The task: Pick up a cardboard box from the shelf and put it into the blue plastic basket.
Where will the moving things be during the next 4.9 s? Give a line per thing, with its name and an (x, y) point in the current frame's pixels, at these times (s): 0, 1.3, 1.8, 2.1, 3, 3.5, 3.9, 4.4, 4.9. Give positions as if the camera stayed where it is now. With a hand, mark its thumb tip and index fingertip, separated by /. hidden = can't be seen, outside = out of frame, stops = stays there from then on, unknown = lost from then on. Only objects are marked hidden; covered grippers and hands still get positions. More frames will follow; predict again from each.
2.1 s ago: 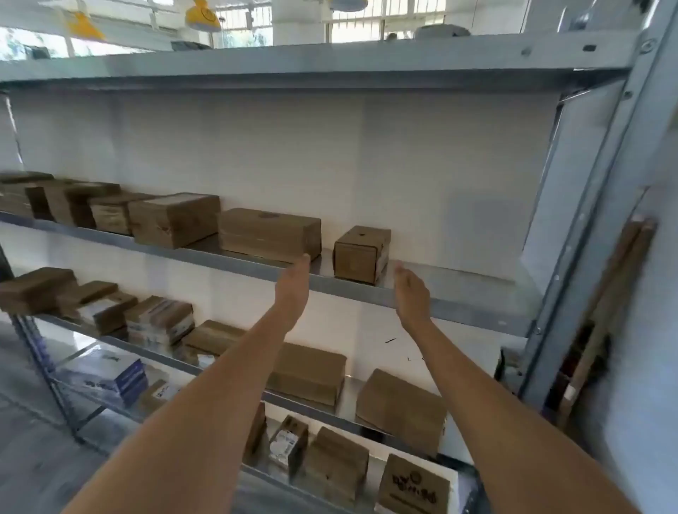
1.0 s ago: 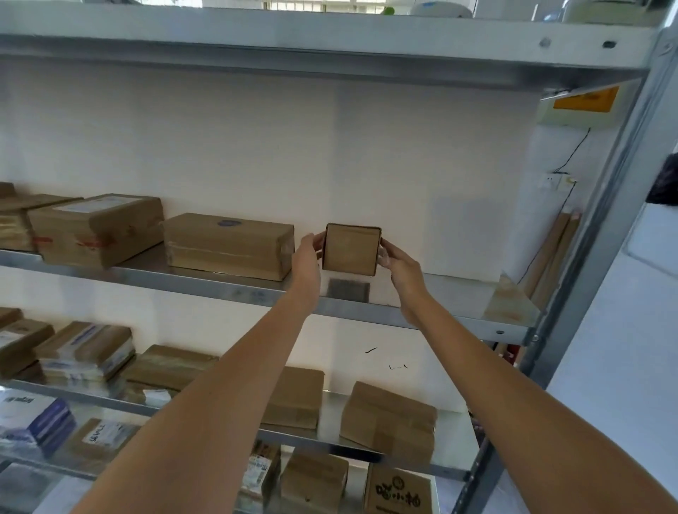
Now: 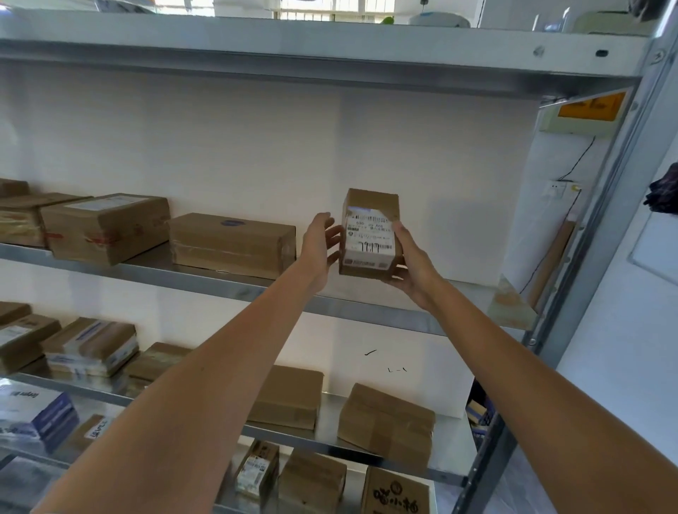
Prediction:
small narrow cardboard box with white label: (370, 233) (373, 271) (385, 272) stops
long cardboard box with beige handwritten note: (232, 245) (232, 245) (232, 245) (241, 246) (246, 239) (250, 226) (247, 230) (239, 203) (261, 191)
left hand: (329, 218)/(342, 222) (347, 243)/(355, 258) (234, 186)/(249, 184) (179, 208)/(174, 200) (163, 225)/(175, 222) (164, 227)/(176, 220) (165, 225)/(178, 216) (184, 141)/(193, 133) (208, 169)/(243, 177)
right hand: (396, 224)/(375, 241) (401, 241)/(378, 265) (325, 213)/(333, 208) (278, 223)/(288, 230) (299, 235)/(293, 236) (300, 234)/(290, 237) (299, 233)/(289, 237) (264, 222)/(273, 229) (269, 207)/(254, 207)

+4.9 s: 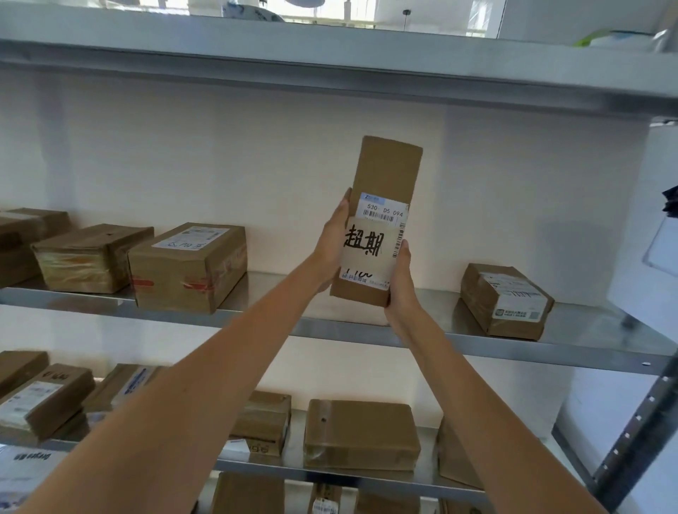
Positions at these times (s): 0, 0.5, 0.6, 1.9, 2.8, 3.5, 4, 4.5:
long cardboard box with beige handwritten note: (376, 220) (373, 235) (386, 241) outside hidden outside outside outside
left hand: (344, 202)/(373, 208) (341, 218)/(364, 215) (355, 221)/(374, 218) outside outside outside outside outside
right hand: (403, 241)/(374, 239) (398, 226)/(384, 224) (410, 233)/(398, 232) outside unknown

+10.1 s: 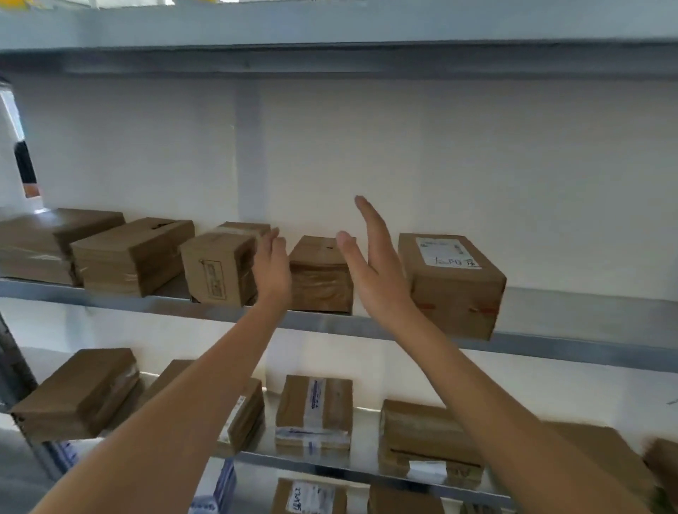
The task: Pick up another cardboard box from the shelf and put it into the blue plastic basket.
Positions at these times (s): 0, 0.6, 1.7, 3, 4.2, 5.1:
tape-wrapped cardboard box with pale pink note: (320, 274) (326, 263) (338, 221) outside hidden hidden
left hand: (280, 238)/(283, 229) (277, 239)/(304, 245) (290, 218)/(314, 229) outside unknown
right hand: (340, 233)/(354, 197) (365, 238)/(346, 246) (374, 177)/(380, 206) outside unknown

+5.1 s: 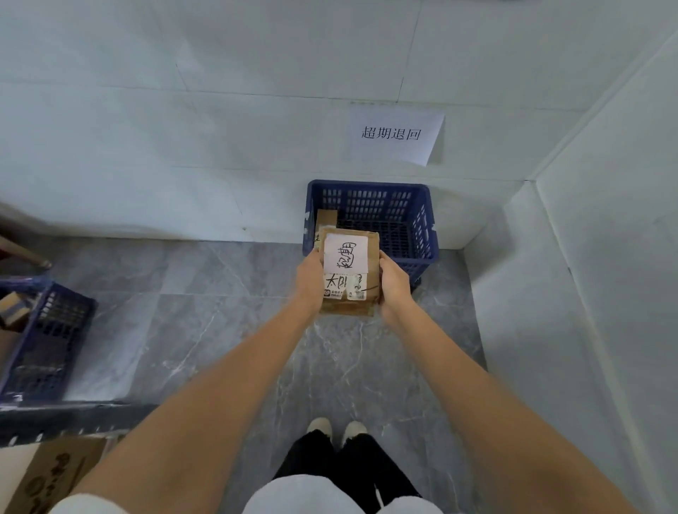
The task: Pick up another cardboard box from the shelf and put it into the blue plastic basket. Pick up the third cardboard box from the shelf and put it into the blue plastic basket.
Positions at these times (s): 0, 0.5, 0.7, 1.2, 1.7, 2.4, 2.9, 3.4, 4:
tape-wrapped cardboard box with pale pink note: (349, 271) (368, 221) (366, 215) (356, 235) (350, 236) (347, 236) (347, 236) (347, 236) hidden
left hand: (323, 254)/(341, 260) (350, 190)/(361, 199) (349, 181)/(362, 191) (344, 213)/(354, 218) (342, 216)/(345, 223) (335, 217)/(329, 214) (335, 159)/(329, 165) (300, 164)/(294, 175) (141, 425)/(141, 443)
right hand: (375, 264)/(362, 253) (395, 194)/(381, 204) (387, 188)/(374, 198) (370, 212)/(360, 219) (358, 214)/(348, 222) (363, 208)/(367, 218) (359, 162)/(364, 178) (306, 168)/(305, 180) (160, 374)/(165, 375)

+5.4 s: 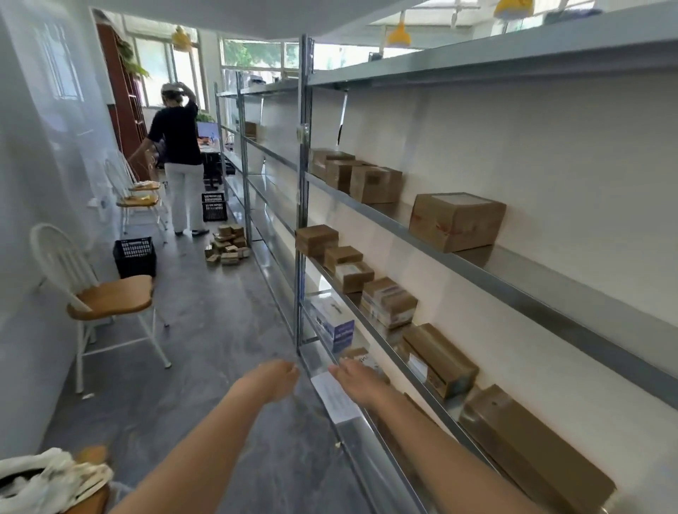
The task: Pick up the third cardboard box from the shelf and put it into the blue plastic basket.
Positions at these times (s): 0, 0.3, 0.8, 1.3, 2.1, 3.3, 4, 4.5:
small printed cardboard box with pale blue note: (375, 184) (375, 184) (375, 184) (375, 184) (381, 174) (385, 178) (389, 183) (394, 210)
left hand: (292, 363)/(288, 378) (291, 323)/(289, 329) (323, 244)/(326, 248) (345, 167)/(350, 163) (353, 166)/(363, 162) (364, 165)/(366, 161) (365, 162)/(376, 166) (376, 187)/(376, 188)
right hand: (329, 363)/(338, 365) (316, 325)/(325, 326) (333, 223)/(340, 211) (372, 176)/(389, 172) (379, 174)/(385, 176) (390, 175)/(384, 177) (393, 180)/(401, 177) (397, 212)/(411, 209)

